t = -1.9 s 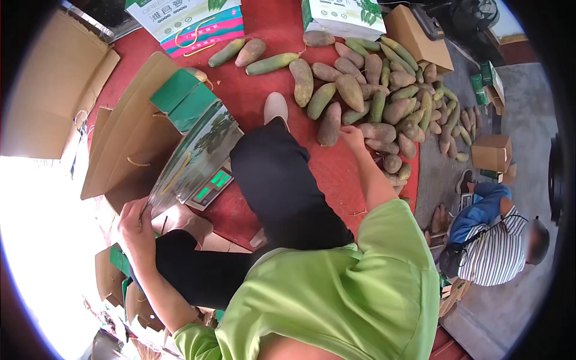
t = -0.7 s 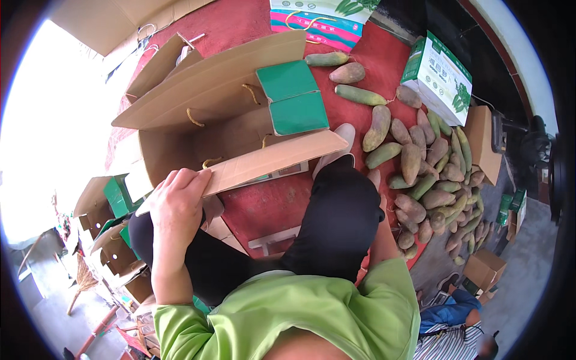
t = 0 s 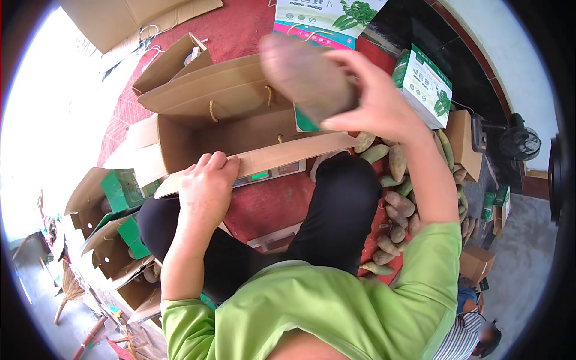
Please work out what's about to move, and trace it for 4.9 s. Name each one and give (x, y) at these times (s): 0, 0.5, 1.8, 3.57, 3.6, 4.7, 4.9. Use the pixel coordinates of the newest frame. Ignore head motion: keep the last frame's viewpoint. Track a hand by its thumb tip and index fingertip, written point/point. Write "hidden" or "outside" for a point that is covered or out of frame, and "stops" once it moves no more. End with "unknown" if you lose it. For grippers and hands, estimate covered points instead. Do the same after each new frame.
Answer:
green and white cardboard gift box with yellow handles: (239, 126) (226, 123) (255, 116) (233, 125) (232, 125) (248, 120) (258, 119)
purplish brown radish: (306, 76) (230, 142) hidden hidden hidden (268, 133) (268, 133)
green radish with a thin root: (374, 154) hidden (368, 157) (251, 117) (250, 119) (230, 135) (230, 135)
left hand: (227, 177)/(232, 163) (230, 177)/(238, 166) (205, 184)/(222, 162) (233, 178)/(235, 170) (234, 178)/(236, 170) (221, 180)/(230, 163) (222, 178)/(233, 161)
right hand: (331, 122)/(324, 60) (263, 148)/(245, 130) (367, 155)/(369, 162) (269, 120)/(259, 93) (261, 122)/(254, 98) (354, 95)/(351, 82) (359, 141)/(362, 132)

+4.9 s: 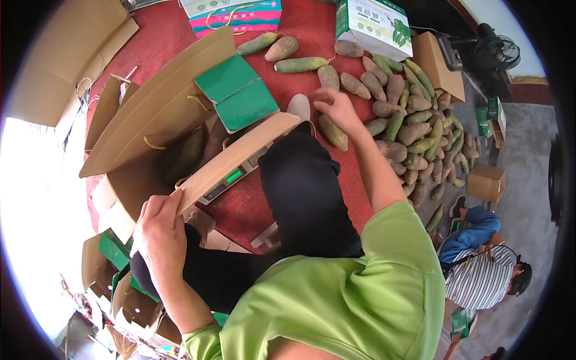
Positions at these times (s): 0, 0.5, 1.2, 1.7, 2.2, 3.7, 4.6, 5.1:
green and white cardboard gift box with yellow handles: (184, 139) (184, 141) (174, 152) (166, 162) (162, 164) (184, 144) (186, 144) (172, 154)
plump brownish green radish: (333, 132) (331, 126) (326, 100) (312, 47) (148, 162) (190, 163) stops
long mottled purple-green radish: (328, 79) (328, 79) (328, 79) (328, 79) (328, 79) (328, 79) (327, 94) (319, 61)
left hand: (177, 214)/(179, 193) (176, 222)/(177, 197) (181, 216)/(179, 197) (187, 220)/(183, 196) (188, 217)/(185, 196) (172, 229)/(173, 206) (179, 224)/(176, 204) (184, 224)/(180, 205)
right hand: (315, 104)/(315, 92) (332, 140)/(350, 120) (328, 140)/(341, 121) (316, 83)/(329, 22) (179, 171)/(145, 133) (322, 112)/(328, 109) (326, 98)/(333, 103) (336, 79)/(331, 58)

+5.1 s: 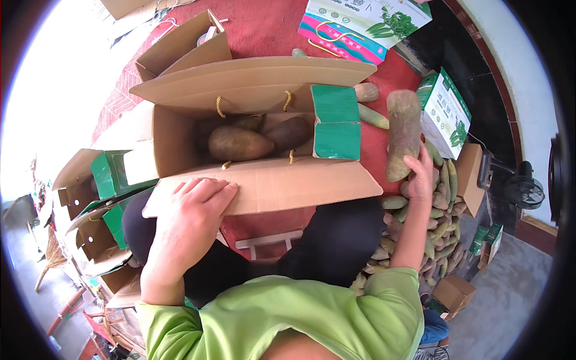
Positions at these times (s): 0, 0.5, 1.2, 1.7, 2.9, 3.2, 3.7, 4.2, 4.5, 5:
green and white cardboard gift box with yellow handles: (252, 135) (239, 141) (234, 141) (259, 145) (269, 134) (257, 141) (239, 146) (226, 152) (227, 154) (244, 164)
long mottled purple-green radish: (403, 135) (238, 121) (266, 122) (288, 128) stops
large purplish brown radish: hidden hidden hidden hidden hidden (367, 182) (429, 120) (245, 112) (252, 129) (252, 129)
left hand: (222, 208)/(230, 188) (225, 207)/(233, 189) (222, 205)/(232, 187) (211, 204)/(222, 185) (246, 226)/(236, 197) (238, 220)/(229, 198) (233, 215)/(227, 203) (230, 210)/(223, 198) (226, 203)/(224, 184) (232, 195)/(227, 170)
right hand: (406, 157)/(409, 136) (275, 151)/(268, 93) (284, 135)/(290, 113) (373, 111)/(367, 88) (348, 197)/(364, 192) (354, 184)/(368, 177) (411, 146)/(431, 95) (251, 132)/(254, 94) (261, 112)/(260, 79) (392, 161)/(394, 152)

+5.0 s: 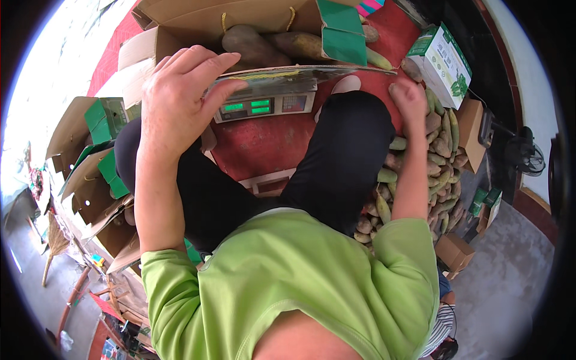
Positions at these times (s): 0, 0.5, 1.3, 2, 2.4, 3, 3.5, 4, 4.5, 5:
green and white cardboard gift box with yellow handles: (252, 49) (267, 50) (275, 40) (274, 38) (268, 39) (272, 35) (284, 38) (252, 31) (233, 33) (225, 37)
short brownish radish: hidden hidden hidden hidden (337, 196) (309, 185) (346, 161) (406, 117) outside (186, 47)
left hand: (238, 83)/(234, 57) (227, 81)/(224, 54) (197, 68)/(206, 50) (194, 67)/(203, 52) (191, 69)/(198, 54) (198, 72)/(202, 55) (249, 110)/(236, 80) (236, 122)/(222, 93) (233, 125)/(230, 100) (228, 121)/(228, 96)
right hand: (395, 89)/(396, 81) (324, 155)/(325, 150) (314, 166)/(316, 163) (339, 175)/(341, 172) (367, 181)/(370, 178) (308, 201)/(315, 195) (321, 200)/(322, 198) (409, 132)/(424, 117) (276, 21)/outside (191, 48)/(187, 29)

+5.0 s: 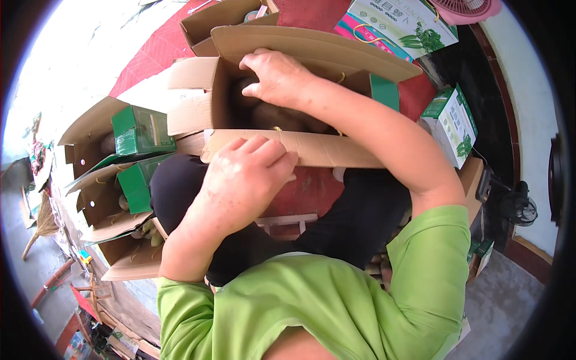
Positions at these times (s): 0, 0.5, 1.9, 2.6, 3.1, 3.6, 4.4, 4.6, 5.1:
green and white cardboard gift box with yellow handles: (297, 99) (300, 112) (305, 97) (296, 96) (311, 85) (311, 86) (312, 87) (304, 83) (298, 88)
open green and white cardboard gift box: (115, 193) (115, 193) (115, 193) (115, 193) (115, 193) (111, 205) (140, 247) (163, 264) (180, 297)
left hand: (285, 180)/(291, 158) (281, 146)/(282, 121) (290, 151)/(288, 127) (274, 138)/(257, 114) (191, 203)/(174, 188) (173, 179)/(167, 176) (186, 284)/(179, 277) (204, 307)/(196, 302) (234, 309)/(235, 304)
right hand: (247, 89)/(245, 67) (422, 58)/(420, 39) (414, 75)/(413, 66) (422, 71)/(422, 63) (424, 68)/(424, 61) (423, 70)/(424, 62) (417, 69)/(417, 60) stops

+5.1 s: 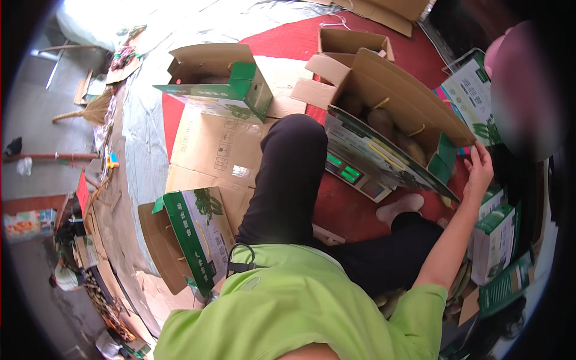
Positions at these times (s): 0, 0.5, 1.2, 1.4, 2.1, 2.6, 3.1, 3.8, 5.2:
green and white cardboard gift box with yellow handles: (387, 126) (395, 132) (395, 130) (398, 133) (396, 130) (391, 130) (385, 127) (385, 124) (250, 75)
open green and white cardboard gift box: (187, 238) (167, 223) (167, 223) (167, 223) hidden hidden hidden hidden hidden
open green and white cardboard gift box: (219, 83) (219, 83) (215, 81) (217, 88) (209, 178) (201, 253) (201, 248) (201, 248) hidden
left hand: (221, 282)/(225, 279) (253, 163)/(249, 149) (266, 103)/(257, 97) (259, 122)/(254, 114) (203, 251)/(203, 248) (213, 281)/(213, 281) (199, 290)/(200, 294) (296, 111)/(297, 116) (198, 115)/(196, 116)
right hand: (474, 147)/(477, 142) (474, 153)/(476, 148) (477, 151)/(479, 146) (476, 151)/(479, 146) (472, 148)/(476, 142) (472, 151)/(475, 146) (446, 158)/(444, 159) (455, 162)/(458, 158) (331, 33)/(333, 31)

